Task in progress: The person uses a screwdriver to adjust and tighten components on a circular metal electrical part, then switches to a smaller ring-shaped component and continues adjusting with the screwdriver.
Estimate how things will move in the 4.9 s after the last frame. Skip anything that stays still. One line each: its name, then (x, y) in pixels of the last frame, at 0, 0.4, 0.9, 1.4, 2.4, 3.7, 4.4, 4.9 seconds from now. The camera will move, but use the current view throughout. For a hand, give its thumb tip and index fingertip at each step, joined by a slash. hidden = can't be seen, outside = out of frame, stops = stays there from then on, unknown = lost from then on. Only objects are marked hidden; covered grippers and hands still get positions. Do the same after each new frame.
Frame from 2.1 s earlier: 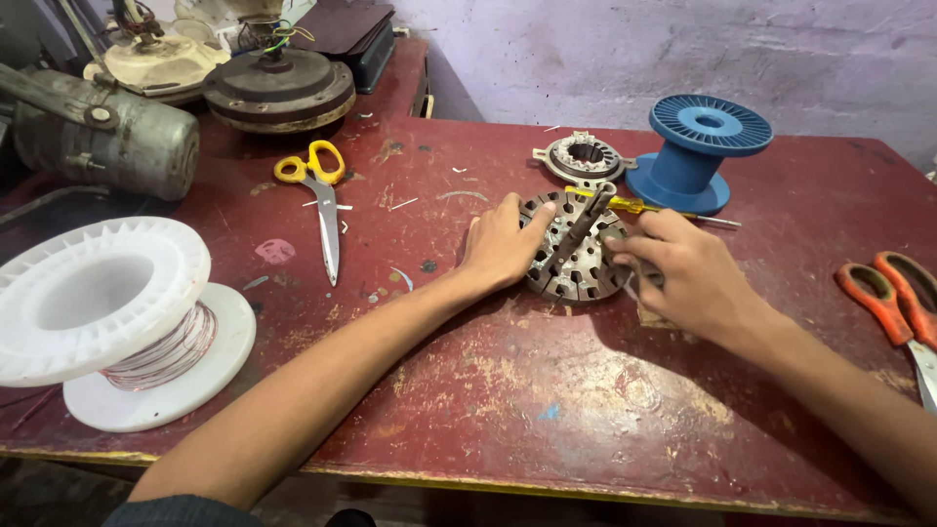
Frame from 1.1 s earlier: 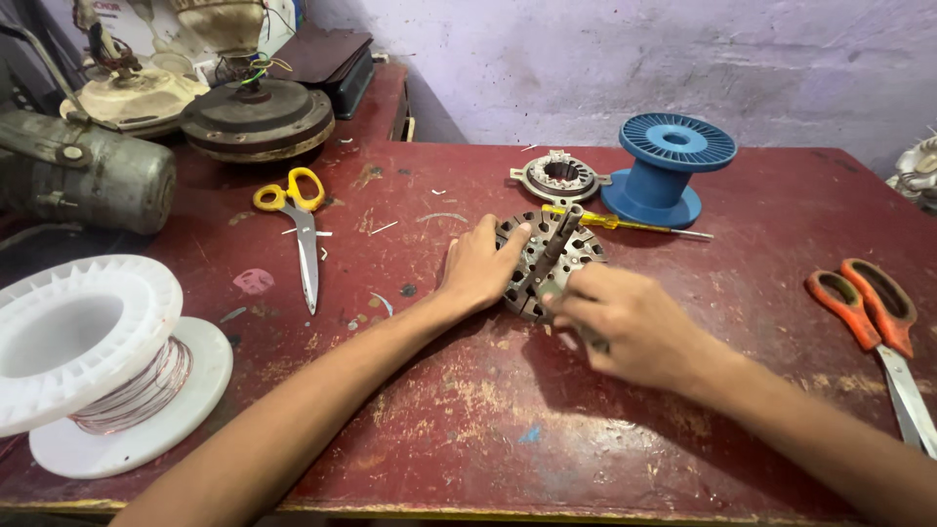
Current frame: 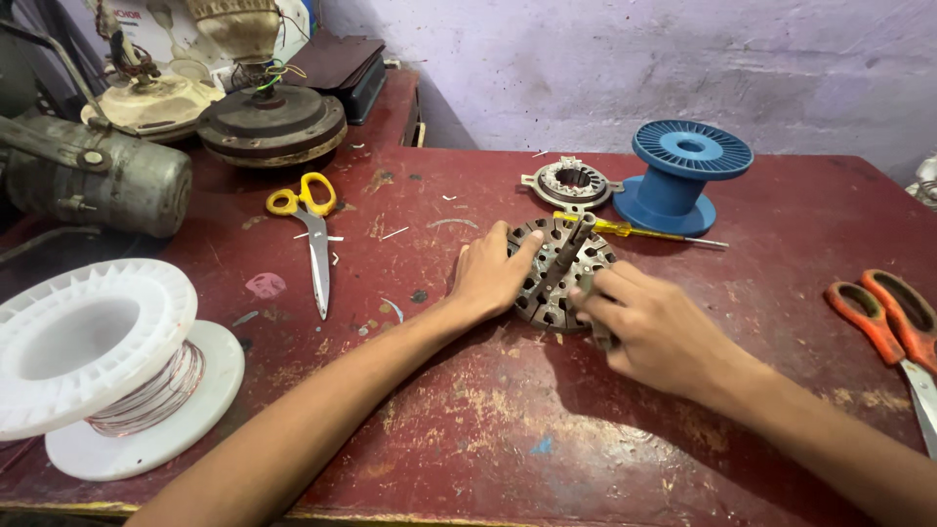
folded green sandpaper strip: (594, 310) (619, 285) (624, 284) (629, 291) (620, 289) (616, 298) (613, 315) (610, 300)
right hand: (609, 329)/(581, 294) (613, 294)/(598, 259) (622, 297)/(594, 256) (608, 283)/(601, 265) (619, 297)/(599, 274) (613, 310)/(593, 290) (616, 326)/(580, 307) (619, 304)/(591, 289)

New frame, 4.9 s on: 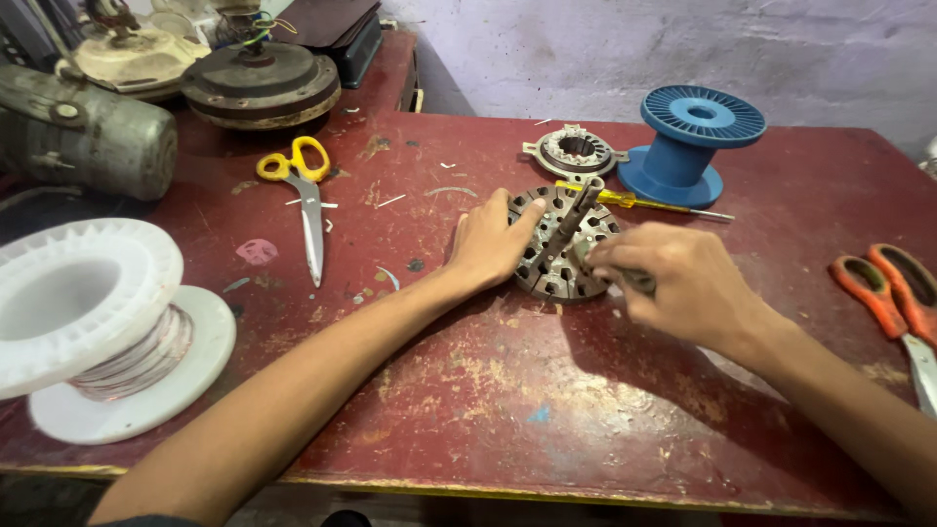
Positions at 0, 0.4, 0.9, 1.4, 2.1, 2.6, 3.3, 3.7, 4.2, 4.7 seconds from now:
folded green sandpaper strip: (612, 269) (614, 271) (611, 271) (618, 255) (617, 260) (627, 262) (599, 288) (609, 276) (591, 269) (609, 254)
right hand: (620, 273)/(592, 258) (612, 282)/(589, 261) (617, 283)/(586, 259) (615, 265)/(596, 246) (608, 269)/(595, 250) (610, 270)/(592, 253) (603, 299)/(574, 285) (604, 276)/(584, 267) (589, 276)/(591, 270) (601, 264)/(608, 259)

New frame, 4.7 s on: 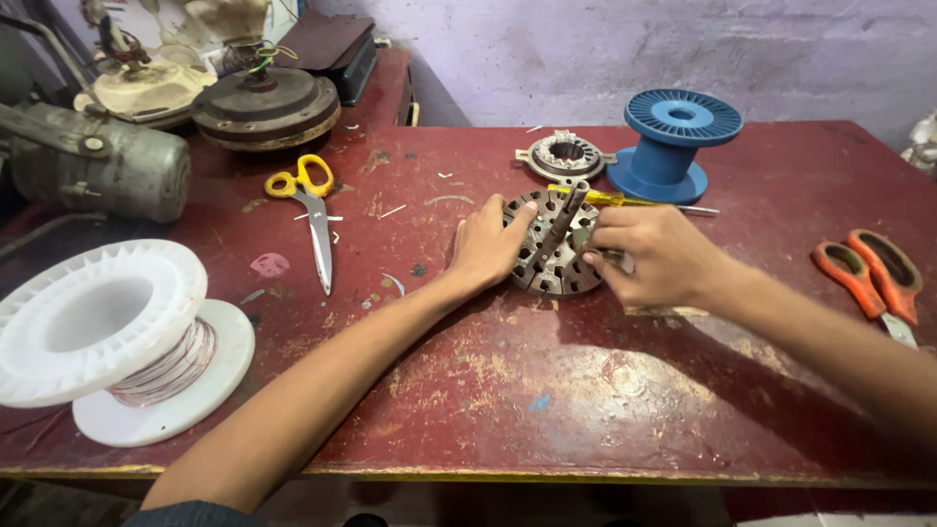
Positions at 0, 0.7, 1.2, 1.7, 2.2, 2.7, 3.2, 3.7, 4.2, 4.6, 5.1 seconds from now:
folded green sandpaper strip: (600, 252) (601, 275) (601, 275) (601, 275) (601, 276) (612, 242) (597, 238) (598, 255) (588, 238) (588, 239) (600, 247)
right hand: (593, 261)/(599, 257) (709, 239)/(701, 189) (823, 304)/(814, 269) (709, 296)/(707, 267) (571, 262)/(605, 233) (609, 239)/(615, 227) (595, 246)/(591, 226) (589, 263)/(569, 247) (596, 254)/(574, 236) (588, 250)/(575, 232) (598, 260)/(581, 242)

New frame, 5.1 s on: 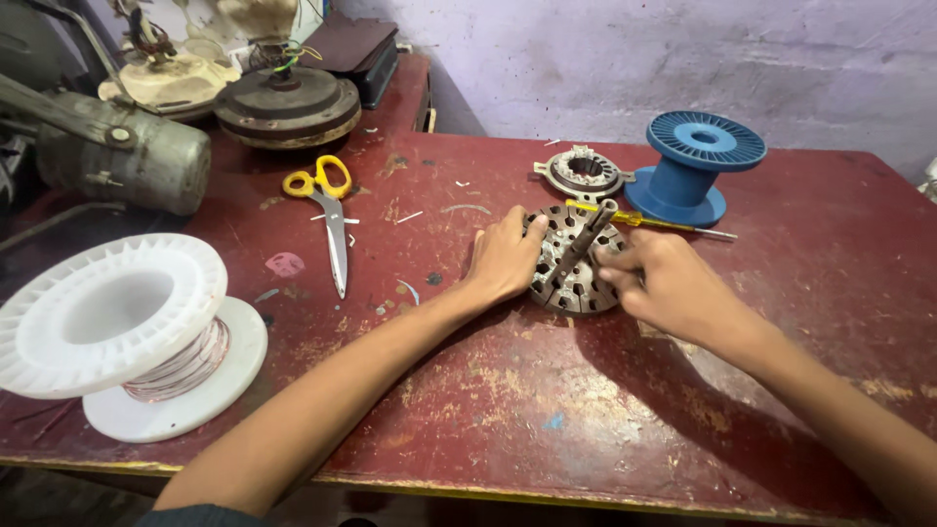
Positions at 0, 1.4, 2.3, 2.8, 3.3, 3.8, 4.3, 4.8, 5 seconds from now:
folded green sandpaper strip: (618, 265) (614, 265) (619, 265) (615, 269) (622, 257) (604, 281) (620, 264) (618, 272) (618, 275)

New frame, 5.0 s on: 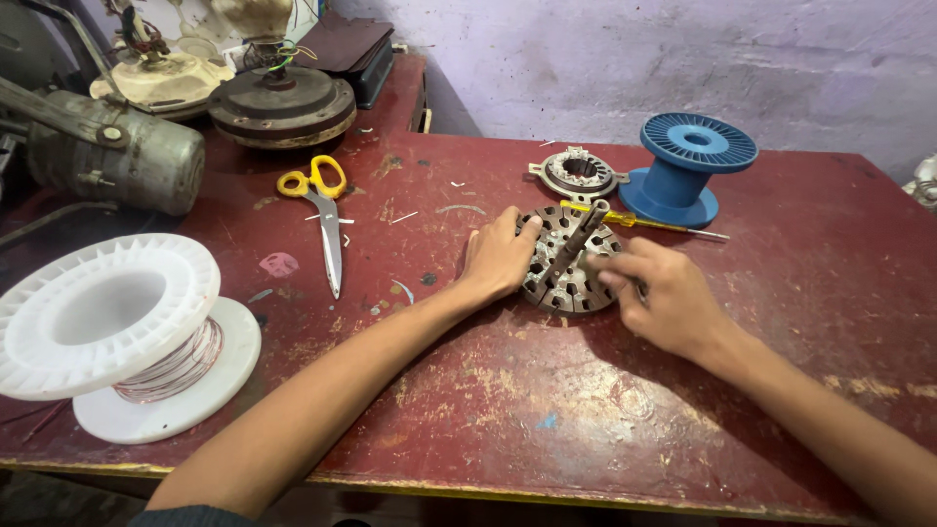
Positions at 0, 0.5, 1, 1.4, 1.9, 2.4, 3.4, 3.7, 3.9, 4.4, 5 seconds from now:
folded green sandpaper strip: (612, 275) (618, 260) (612, 271) (610, 274) (603, 267) (612, 269) (604, 260) (611, 256) (599, 271) (610, 267) (603, 282)

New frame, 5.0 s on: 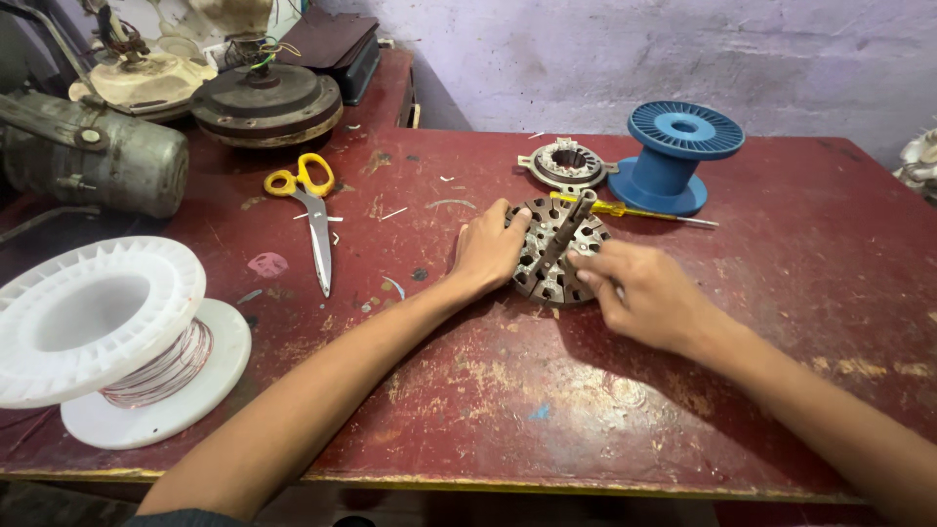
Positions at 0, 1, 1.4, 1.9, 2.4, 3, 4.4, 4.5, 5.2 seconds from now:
folded green sandpaper strip: (589, 271) (595, 261) (594, 261) (597, 271) (600, 259) (603, 262) (580, 265) (563, 291) (588, 246)
left hand: (522, 209)/(507, 220) (524, 210)/(508, 221) (525, 211)/(509, 222) (527, 215)/(511, 224) (468, 154)/(497, 189) (540, 222)/(519, 219) (545, 221)/(505, 227) stops
right hand: (589, 272)/(574, 256) (601, 265)/(590, 256) (603, 264)/(588, 255) (605, 274)/(583, 260) (599, 267)/(582, 248) (595, 269)/(582, 251) (595, 272)/(568, 260) (594, 280)/(558, 273) (599, 268)/(580, 249)

